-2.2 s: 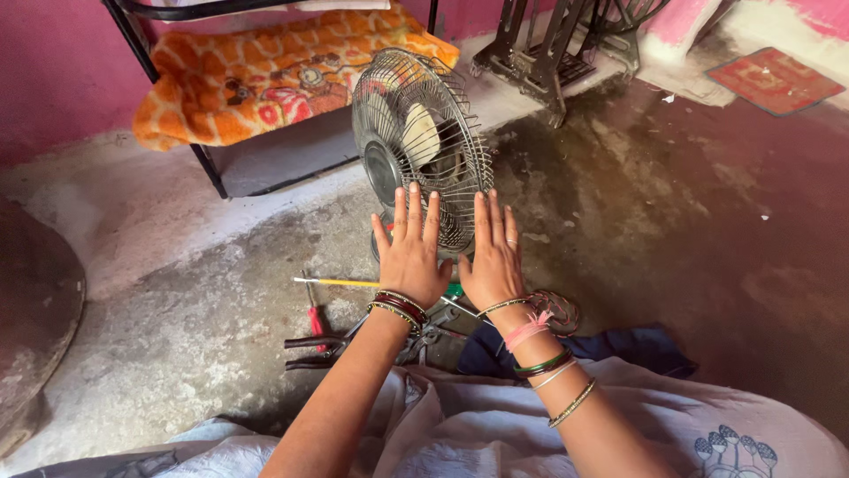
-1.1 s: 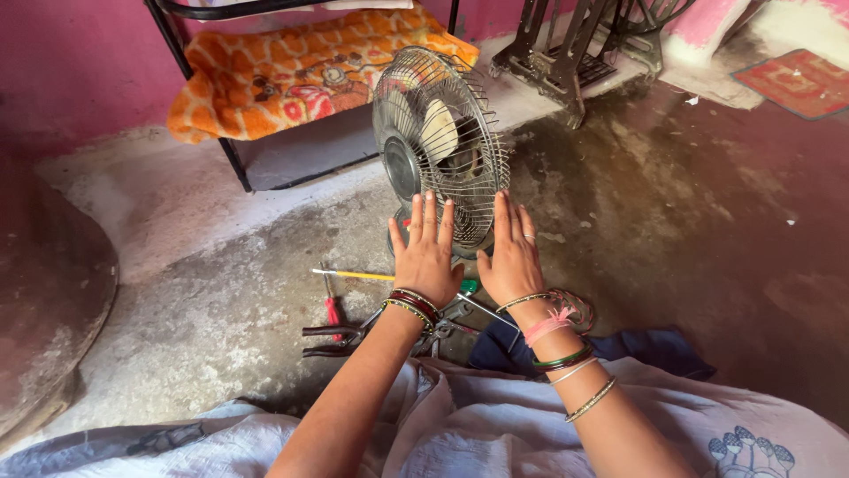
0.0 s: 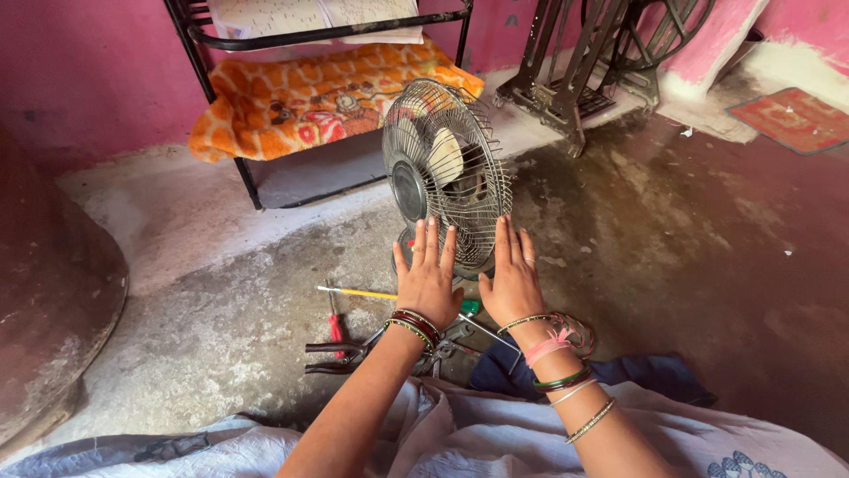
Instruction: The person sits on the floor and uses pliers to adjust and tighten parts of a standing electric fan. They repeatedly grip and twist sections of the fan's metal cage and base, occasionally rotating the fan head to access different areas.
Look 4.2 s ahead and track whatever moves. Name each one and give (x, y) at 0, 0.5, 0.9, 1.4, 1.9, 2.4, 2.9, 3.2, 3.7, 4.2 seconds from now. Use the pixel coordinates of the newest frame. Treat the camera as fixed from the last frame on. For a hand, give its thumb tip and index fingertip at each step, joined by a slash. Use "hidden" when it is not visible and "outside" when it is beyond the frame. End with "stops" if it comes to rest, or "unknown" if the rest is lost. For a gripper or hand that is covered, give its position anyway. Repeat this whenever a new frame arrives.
right hand: (482, 279)/(505, 218) (482, 278)/(504, 218) (482, 277)/(505, 219) (481, 278)/(504, 218) (467, 308)/(458, 273) (445, 340)/(433, 307) (457, 313)/(449, 272) (447, 352)/(435, 321) (456, 368)/(441, 342) (452, 374)/(435, 357)

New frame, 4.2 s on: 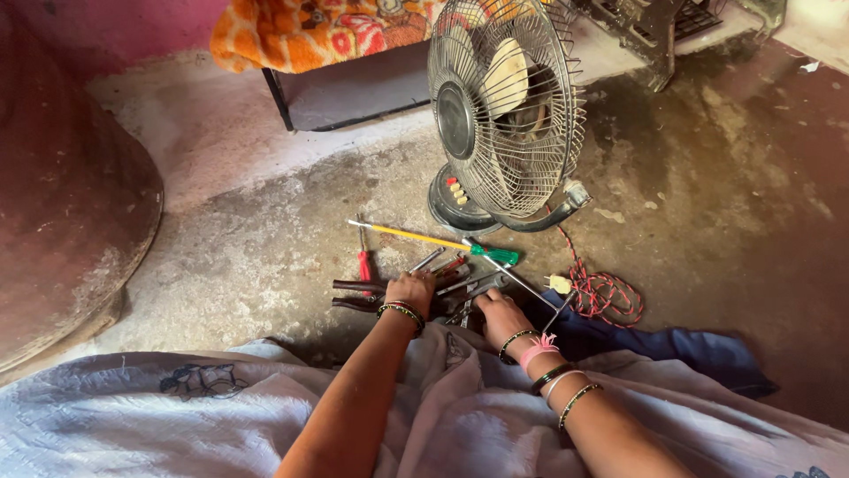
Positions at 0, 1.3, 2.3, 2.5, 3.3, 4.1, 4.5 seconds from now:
dark-handled pliers: (369, 295) (360, 288) (363, 281) (361, 279) (348, 298) (469, 276) (629, 271)
long yellow screwdriver with green handle: (440, 242) (440, 242) (441, 234) (448, 246) (469, 243) stops
left hand: (422, 295)/(424, 276) (410, 281)/(411, 270) (409, 272)/(408, 274) (407, 270)/(409, 272) (403, 296)/(406, 276) (461, 276)/(440, 260) (545, 254)/(525, 245)
right hand: (493, 322)/(477, 303) (485, 313)/(474, 294) (496, 300)/(505, 250) (502, 306)/(499, 281) (497, 313)/(489, 306) (496, 280)/(492, 269) (545, 285)/(548, 254)

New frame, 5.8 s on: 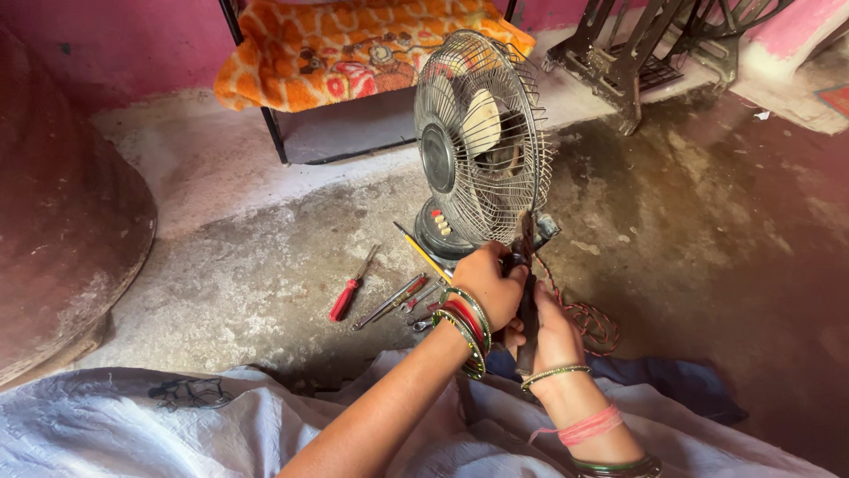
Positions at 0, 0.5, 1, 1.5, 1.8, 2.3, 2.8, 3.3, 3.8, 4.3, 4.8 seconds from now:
dark-handled pliers: (525, 276) (533, 277) (552, 274) (557, 276) (558, 284) (586, 253) (602, 281) (566, 301) (550, 292) (550, 288) (556, 284)
left hand: (525, 268)/(506, 253) (549, 281)/(530, 255) (583, 289)/(551, 263) (568, 287)/(555, 261) (525, 256)/(517, 239) (504, 250)/(498, 233) (512, 260)/(505, 246) (548, 288)/(535, 289) (540, 313)/(524, 282) (542, 308)/(532, 274) (537, 291)/(524, 266)
right hand: (541, 284)/(523, 289) (559, 285)/(526, 272) (582, 277)/(529, 266) (572, 281)/(547, 281) (557, 288)/(549, 304) (603, 294)/(629, 261) (598, 322)/(639, 290) (576, 316)/(553, 312) (561, 301)/(541, 300) (562, 291)/(545, 291) (554, 291)/(543, 288)

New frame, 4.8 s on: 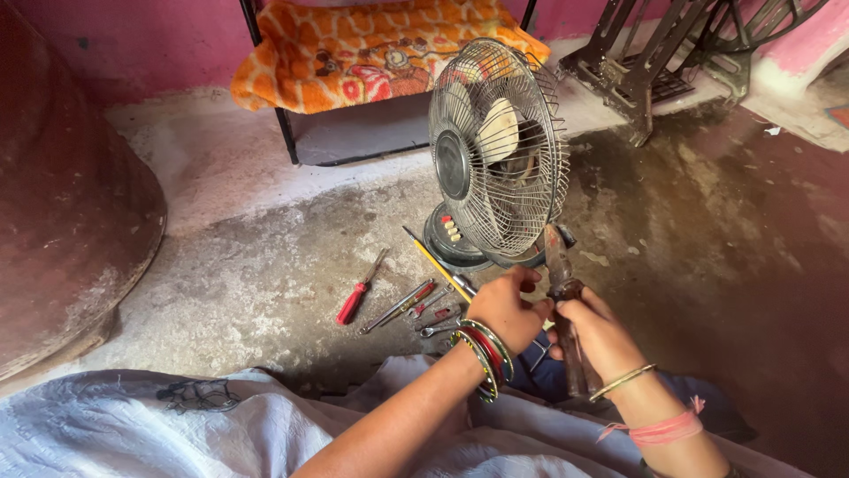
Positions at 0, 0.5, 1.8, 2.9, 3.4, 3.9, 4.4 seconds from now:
dark-handled pliers: (565, 297) (598, 265) (571, 305) (591, 278) (609, 324) (580, 334) (581, 332)
left hand: (547, 305)/(534, 278) (531, 292)/(518, 270) (530, 295)/(523, 282) (527, 295)/(520, 285) (525, 281)/(522, 280) (539, 220)/(537, 235) (533, 232)/(536, 241)
right hand: (563, 305)/(551, 301) (633, 303)/(622, 256) (587, 311)/(543, 303) (601, 316)/(608, 282) (596, 321)/(592, 312) (575, 335)/(568, 332) (575, 338)/(566, 335)

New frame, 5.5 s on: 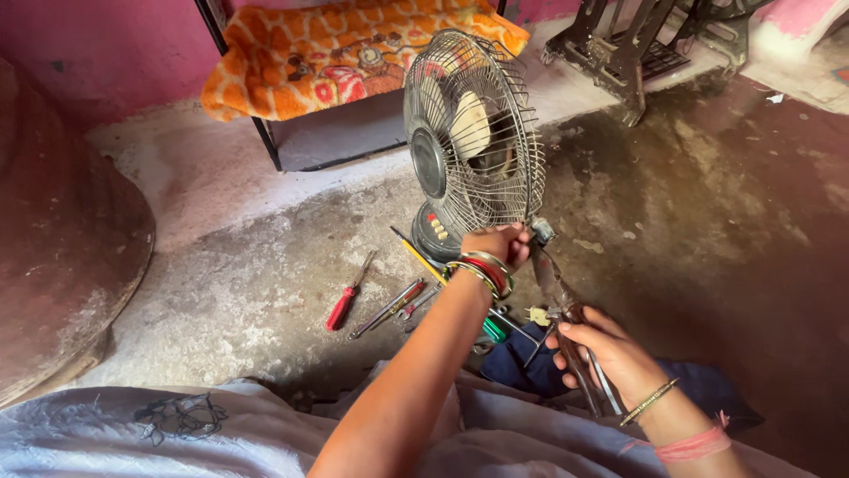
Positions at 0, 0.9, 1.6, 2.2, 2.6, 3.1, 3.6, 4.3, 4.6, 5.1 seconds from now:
electric table fan with wire cage: (472, 145) (472, 145) (472, 145) (472, 145) (472, 145) (472, 145) (481, 157) (499, 162) stops
dark-handled pliers: (568, 323) (567, 327) (561, 332) (498, 369) (494, 378) (488, 376) hidden hidden hidden hidden
left hand: (517, 223)/(520, 231) (521, 223)/(512, 228) (516, 214)/(514, 224) (516, 215)/(510, 224) (510, 220)/(514, 230) (508, 233)/(514, 235) (462, 201)/(469, 206) (456, 257)/(463, 262) (467, 263)/(474, 268) (479, 257)/(484, 262)
right hand: (565, 326)/(559, 326) (560, 328)/(558, 329) (554, 335)/(554, 337) (508, 394)/(503, 358) (505, 396)/(494, 359) (508, 401)/(493, 363) (531, 236)/(542, 235) (561, 235)/(555, 237) (555, 233)/(548, 234) (551, 232)/(549, 240)

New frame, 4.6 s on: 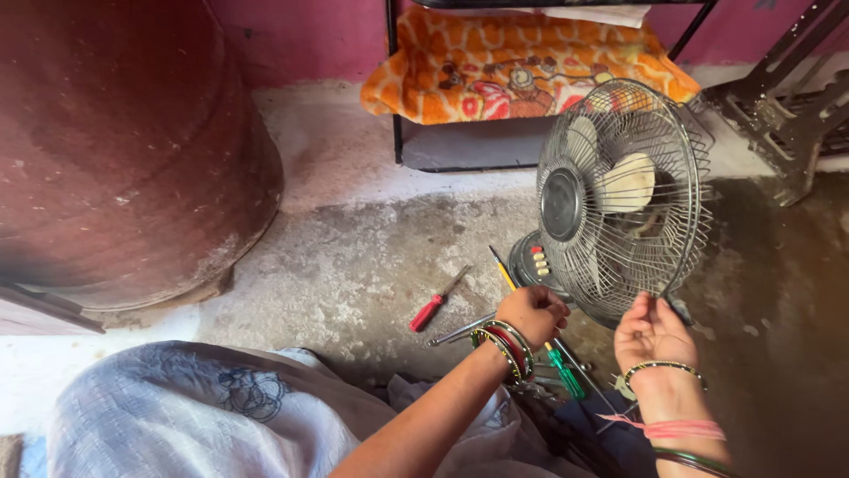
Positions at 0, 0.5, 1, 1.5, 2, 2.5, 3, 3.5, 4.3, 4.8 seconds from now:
electric table fan with wire cage: (620, 206) (629, 207) (630, 212) (600, 195) (583, 173) (574, 178) stops
dark-handled pliers: hidden hidden hidden hidden hidden hidden hidden (580, 392) (667, 316) (670, 308)
left hand: (559, 308)/(564, 315) (574, 306)/(577, 312) (667, 159)/(649, 106) (608, 170)/(575, 143) (617, 143)/(561, 133) (569, 239)/(555, 216) (575, 294)/(572, 289) (593, 335)/(565, 303) (641, 335)/(646, 308) (692, 334)/(675, 291)
right hand: (663, 303)/(653, 302) (659, 303)/(654, 310) (690, 307)/(682, 306) (691, 284)/(662, 270) (703, 238)/(674, 242) (590, 358)/(581, 354) (550, 460)/(551, 420) (572, 399)/(587, 380) (672, 322)/(676, 319) (684, 315)/(670, 304)

